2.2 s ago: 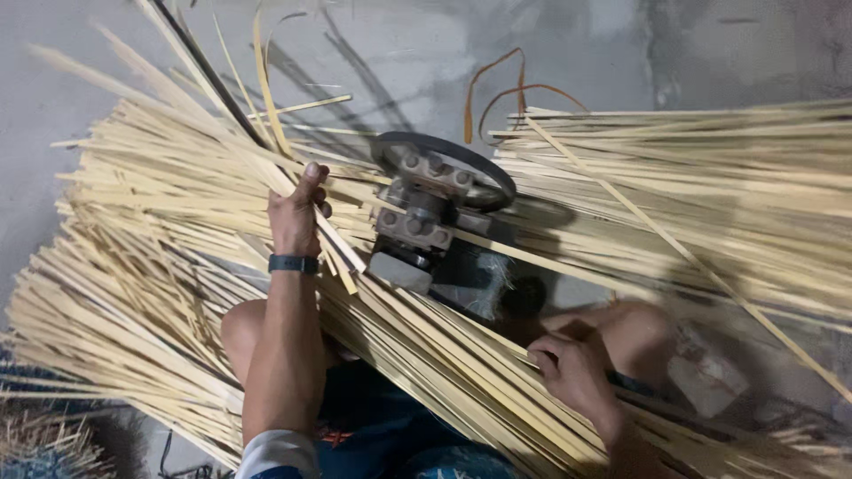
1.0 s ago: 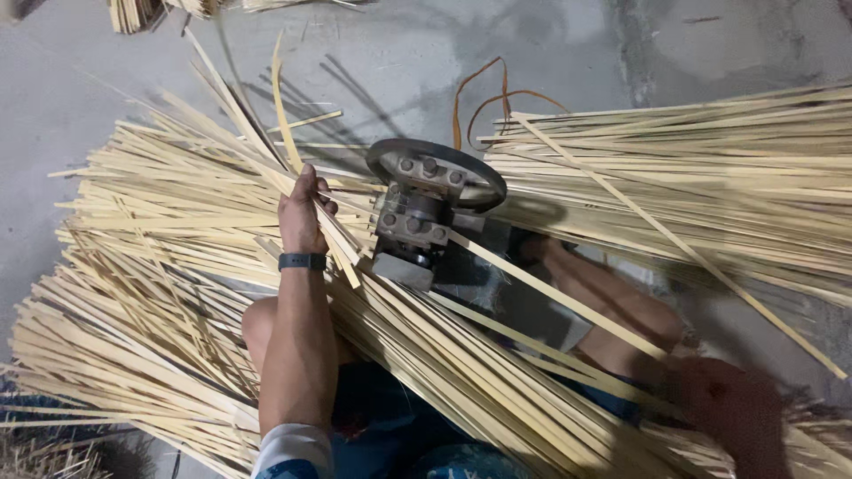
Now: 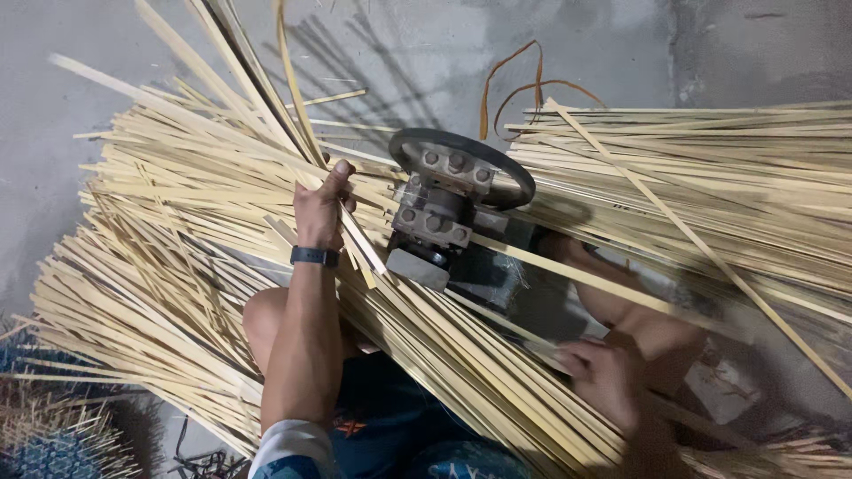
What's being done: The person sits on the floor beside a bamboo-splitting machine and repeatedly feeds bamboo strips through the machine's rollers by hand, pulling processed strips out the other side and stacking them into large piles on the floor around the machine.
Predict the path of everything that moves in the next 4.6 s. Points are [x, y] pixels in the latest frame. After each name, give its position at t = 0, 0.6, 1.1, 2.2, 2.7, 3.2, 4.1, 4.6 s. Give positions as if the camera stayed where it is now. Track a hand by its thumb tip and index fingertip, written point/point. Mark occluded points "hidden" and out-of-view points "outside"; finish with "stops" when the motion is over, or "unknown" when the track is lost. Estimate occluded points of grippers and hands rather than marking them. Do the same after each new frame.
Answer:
bunch of split bamboo strips: [286, 146] [267, 146] [259, 156] [262, 141] [259, 143] [245, 154] [300, 137] [313, 142]
pale bamboo strip: [572, 357] [666, 312] [553, 261] hidden hidden hidden hidden hidden
pale bamboo strip: hidden hidden hidden hidden hidden [574, 334] [628, 304] [387, 177]
left hand: [344, 163]/[333, 163] [309, 148]/[311, 153] [311, 158]/[303, 158] [322, 152]/[315, 150] [298, 155]/[306, 155] [266, 145]/[285, 157] [368, 169]/[353, 159] [367, 158]/[369, 156]
right hand: [560, 359]/[560, 352] [689, 333]/[700, 327] [529, 303]/[525, 290] [521, 238]/[506, 247] [529, 264]/[518, 275] [588, 347]/[581, 335] [541, 267]/[539, 251] [532, 362]/[534, 348]

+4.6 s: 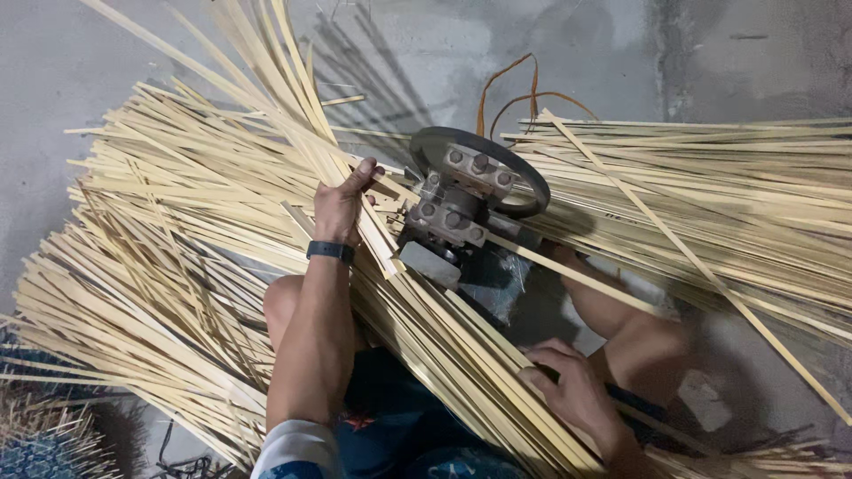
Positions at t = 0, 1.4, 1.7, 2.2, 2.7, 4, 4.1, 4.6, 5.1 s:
bunch of split bamboo strips: [313, 146] [288, 147] [304, 143] [307, 146] [278, 150] [260, 150] [269, 150] [306, 141] [294, 136]
pale bamboo strip: hidden [629, 314] [550, 269] [245, 114] hidden hidden hidden hidden hidden
pale bamboo strip: hidden hidden hidden [624, 363] [628, 316] hidden hidden hidden hidden
dark bamboo strip: hidden hidden hidden hidden hidden [639, 333] [624, 317] [349, 177] [207, 102]
pale bamboo strip: hidden hidden hidden hidden hidden hidden hidden [548, 339] [624, 324]
left hand: [367, 164]/[369, 162] [351, 172]/[343, 166] [367, 168]/[364, 162] [353, 161]/[362, 164] [319, 157]/[326, 168] [295, 154]/[308, 161] [302, 155]/[311, 168] [360, 171]/[347, 158] [341, 161]/[339, 156]
right hand: [526, 370]/[528, 356] [535, 300]/[538, 285] [537, 370]/[534, 371] [695, 376]/[690, 370] [598, 328]/[598, 318] [657, 360]/[659, 343] [617, 349]/[620, 333] [614, 387]/[615, 374] [623, 341]/[627, 324]

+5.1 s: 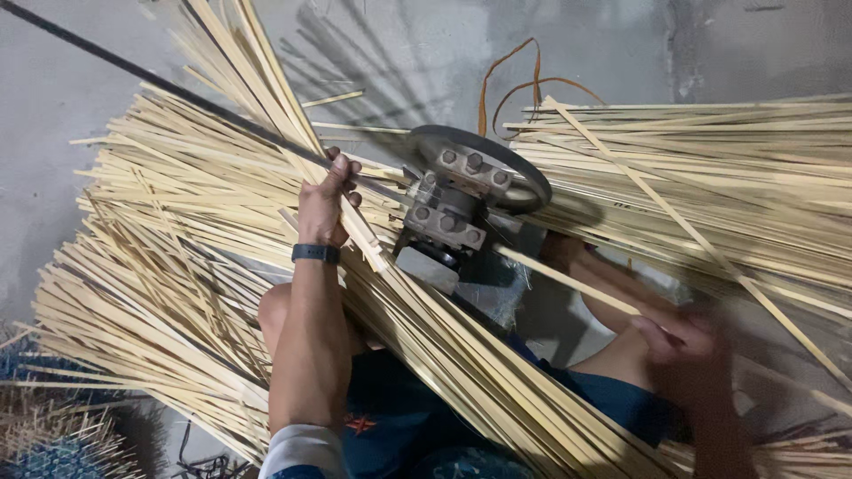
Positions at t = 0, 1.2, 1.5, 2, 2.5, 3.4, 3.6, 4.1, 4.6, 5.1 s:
bunch of split bamboo strips: [290, 133] [296, 142] [249, 145] [280, 145] [296, 143] [291, 146] [292, 145] [233, 152] [255, 146] [290, 128]
pale bamboo strip: [639, 314] [239, 110] hidden hidden hidden hidden hidden hidden hidden hidden
pale bamboo strip: hidden [645, 323] [644, 319] [509, 246] [230, 105] hidden hidden hidden hidden hidden
pale bamboo strip: hidden hidden hidden hidden [657, 317] [385, 192] [288, 143] hidden hidden hidden
pale bamboo strip: hidden hidden hidden hidden hidden hidden [602, 352] [647, 320] [485, 234] hidden
left hand: [340, 157]/[338, 151] [343, 158]/[342, 153] [286, 150]/[303, 153] [332, 160]/[335, 157] [342, 154]/[349, 155] [349, 162]/[351, 158] [343, 158]/[349, 159] [260, 145]/[287, 158] [314, 157]/[312, 154] [341, 133]/[351, 131]
right hand: [638, 332]/[643, 314] [746, 362]/[747, 371] [667, 328]/[674, 325] [548, 372]/[549, 365] [748, 366]/[751, 364] [553, 378]/[550, 376] [630, 365]/[626, 354] [662, 335]/[666, 322] [538, 382]/[538, 381] [549, 362]/[549, 357]

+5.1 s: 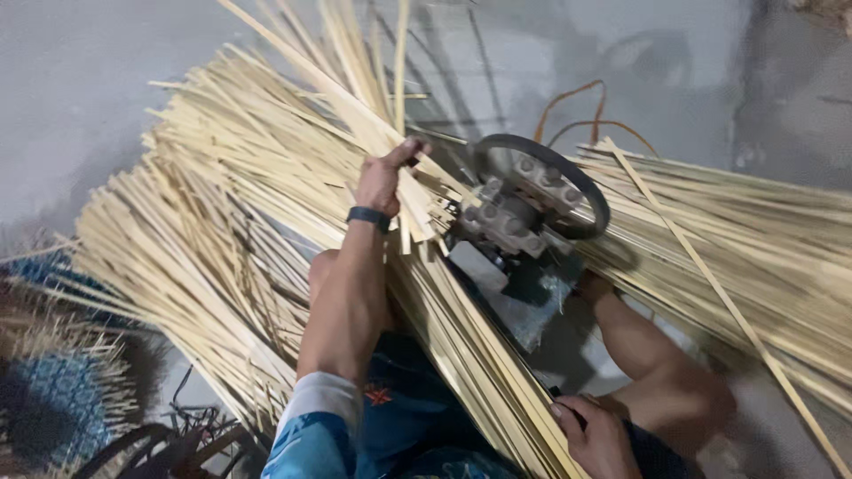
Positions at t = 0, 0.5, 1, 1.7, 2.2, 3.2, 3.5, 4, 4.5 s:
bunch of split bamboo strips: [366, 122] [190, 155] [187, 308] hidden hidden hidden hidden hidden hidden
large bundle of bamboo strips: [479, 373] [479, 373] [479, 373] [483, 360] [465, 373] [517, 418] stops
pale bamboo strip: hidden hidden hidden hidden hidden [593, 403] [674, 397] [604, 329] [408, 169]
left hand: [412, 138]/[420, 138] [222, 157]/[241, 150] [261, 310]/[183, 335] [450, 352]/[410, 321] [462, 388]/[476, 378] [371, 192]/[371, 195] [398, 159]/[397, 163] [422, 175]/[421, 179] [425, 170]/[432, 170]
right hand: [557, 406]/[558, 401] [565, 374]/[565, 370] [575, 384]/[574, 378] [533, 413]/[520, 382] [502, 475]/[536, 406] [591, 416]/[588, 409] [730, 448]/[736, 458] [576, 373]/[581, 357] [669, 433]/[671, 435]

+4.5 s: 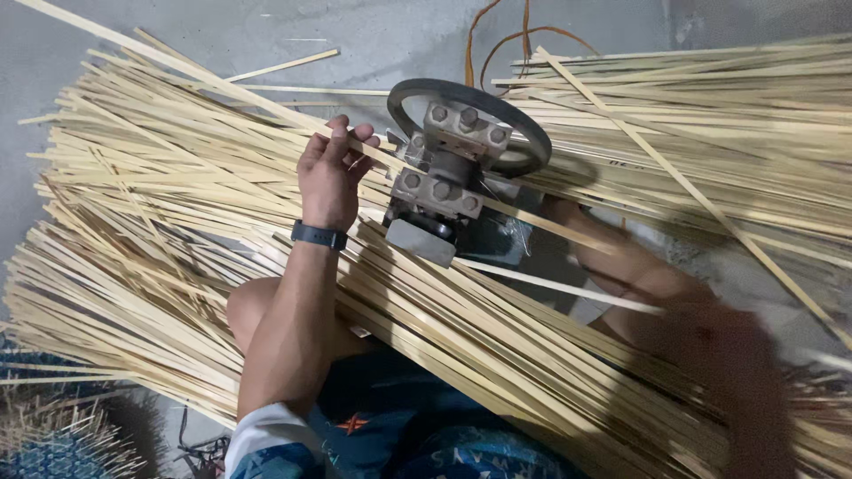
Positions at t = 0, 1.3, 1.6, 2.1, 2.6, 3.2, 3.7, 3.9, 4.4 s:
small bunch of split bamboo strips: hidden [292, 103] [256, 114] [233, 107] [252, 109] [257, 115] [260, 120] [267, 127] [283, 110]
whitish bamboo strip: [639, 306] [312, 124] [202, 101] hidden hidden hidden hidden hidden hidden
pale bamboo strip: hidden hidden hidden hidden hidden [583, 322] [651, 277] [676, 275] [594, 237]
left hand: [337, 125]/[347, 122] [318, 116]/[335, 118] [269, 113]/[291, 108] [235, 111]/[267, 111] [268, 113]/[286, 118] [275, 119]/[288, 126] [276, 118]/[295, 127] [305, 121]/[308, 136] [322, 121]/[335, 133]
right hand: [659, 320]/[662, 322] [582, 311]/[580, 303] [608, 320]/[608, 314] [602, 314]/[604, 300] [601, 315]/[606, 301] [589, 334]/[584, 327] [670, 293]/[683, 271] [688, 289]/[698, 279] [560, 300]/[564, 289]

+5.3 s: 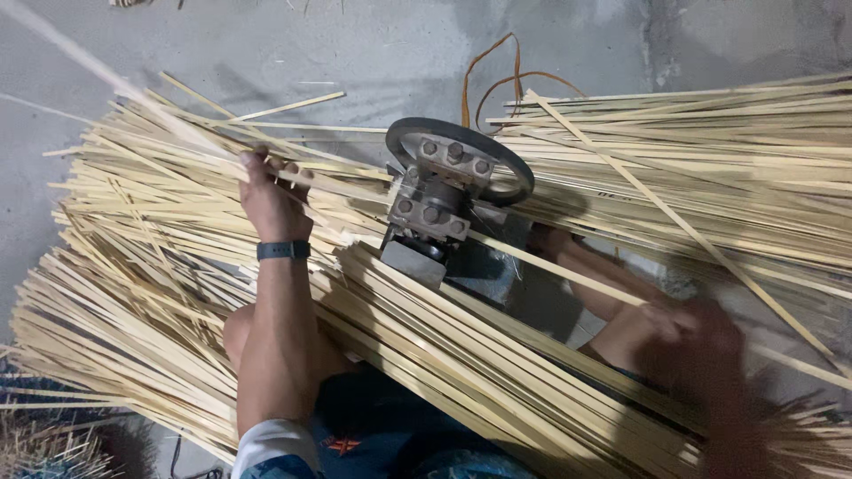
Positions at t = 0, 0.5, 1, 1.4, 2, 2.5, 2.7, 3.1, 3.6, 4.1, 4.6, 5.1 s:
small bunch of split bamboo strips: [226, 157] [258, 146] [269, 142] [233, 148] [283, 146] [278, 142] [261, 140] [259, 143] [274, 138] [216, 136] [254, 145] [278, 140]
pale bamboo strip: [646, 306] [527, 244] [203, 104] hidden hidden hidden hidden hidden hidden hidden hidden hidden
dark bamboo strip: hidden hidden hidden [669, 316] [494, 229] [197, 103] [192, 127] hidden hidden hidden hidden hidden
dark bamboo strip: hidden hidden hidden hidden hidden [667, 318] [657, 310] [568, 272] [274, 143] [181, 137] hidden hidden
dark bamboo strip: hidden hidden hidden hidden hidden hidden hidden hidden [628, 351] [660, 315] [650, 307] [338, 177]
left hand: [240, 154]/[266, 149] [296, 140]/[310, 151] [298, 142]/[313, 148] [244, 145]/[275, 149] [333, 155]/[335, 160] [322, 147]/[325, 156] [296, 146]/[304, 156] [297, 150]/[305, 159] [316, 150]/[317, 156] [246, 152]/[264, 156] [304, 151]/[302, 156] [320, 150]/[320, 155]
right hand: [653, 315]/[657, 306] [554, 345]/[556, 338] [628, 360]/[630, 345] [717, 346]/[716, 336] [640, 355]/[642, 342] [706, 341]/[708, 338] [662, 320]/[671, 311] [573, 330]/[573, 313] [639, 359]/[643, 355] [731, 338]/[731, 336] [615, 323]/[623, 321] [600, 354]/[601, 349]

